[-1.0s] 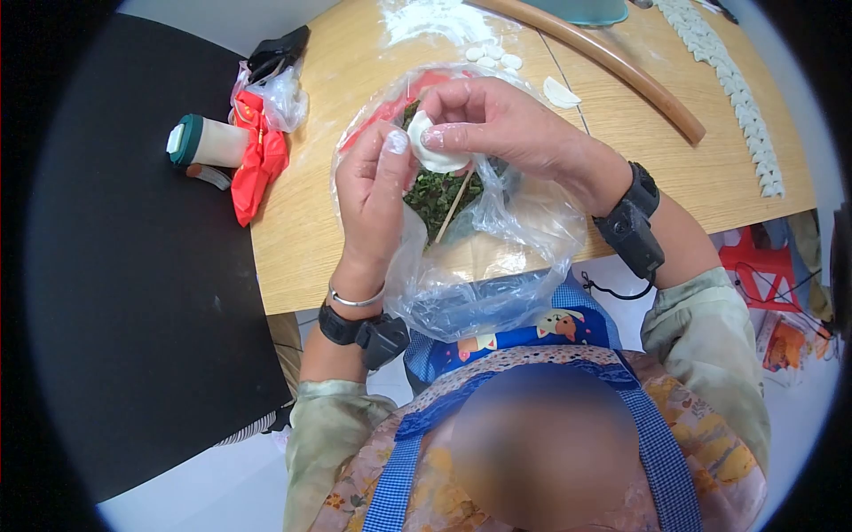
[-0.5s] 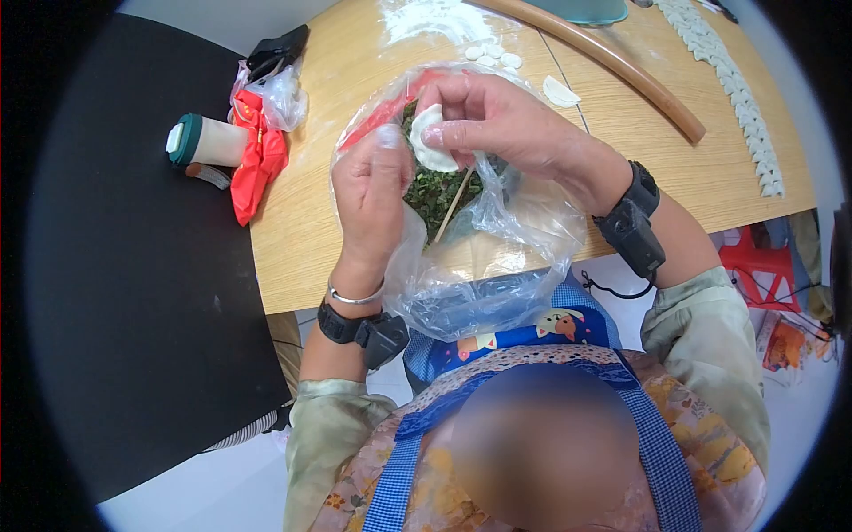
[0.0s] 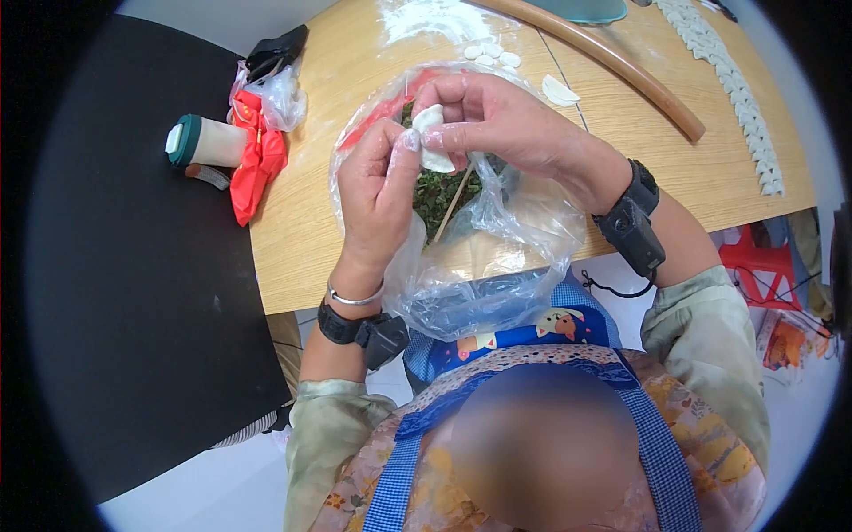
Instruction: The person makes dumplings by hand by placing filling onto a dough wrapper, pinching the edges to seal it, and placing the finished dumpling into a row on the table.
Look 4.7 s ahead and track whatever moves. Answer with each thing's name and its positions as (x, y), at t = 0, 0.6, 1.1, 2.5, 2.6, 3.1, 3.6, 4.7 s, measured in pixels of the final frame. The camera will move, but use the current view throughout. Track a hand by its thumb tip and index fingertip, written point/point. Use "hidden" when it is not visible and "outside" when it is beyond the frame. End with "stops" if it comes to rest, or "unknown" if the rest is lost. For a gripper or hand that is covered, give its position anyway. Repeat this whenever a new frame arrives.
white dumpling: (431, 138) (428, 130) (421, 125) (430, 147) (430, 148) (417, 127) (418, 124) (413, 136)
left hand: (409, 136)/(419, 158) (397, 140)/(407, 159) (389, 137)/(408, 163) (412, 144)/(416, 162) (410, 144)/(416, 163) (394, 131)/(408, 155) (401, 134)/(409, 143) (421, 148)/(401, 115)
right hand: (425, 140)/(419, 129) (428, 130)/(424, 122) (425, 122)/(427, 118) (424, 154)/(422, 146) (424, 153)/(424, 145) (427, 146)/(414, 122) (430, 134)/(416, 104) (430, 119)/(421, 121)

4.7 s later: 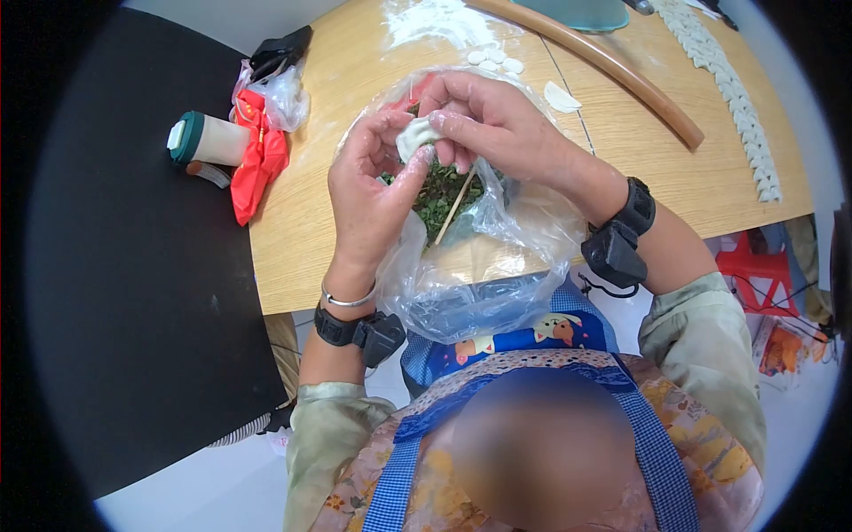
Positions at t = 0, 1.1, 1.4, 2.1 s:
white dumpling: (418, 138) (422, 116) (678, 50) (716, 74)
left hand: (425, 151)/(406, 117) (394, 146)/(377, 119) (285, 145)/(276, 132) (291, 146)/(285, 139)
right hand: (435, 122)/(426, 124) (437, 128)/(437, 101) (681, 58)/(681, 42) (716, 77)/(716, 69)

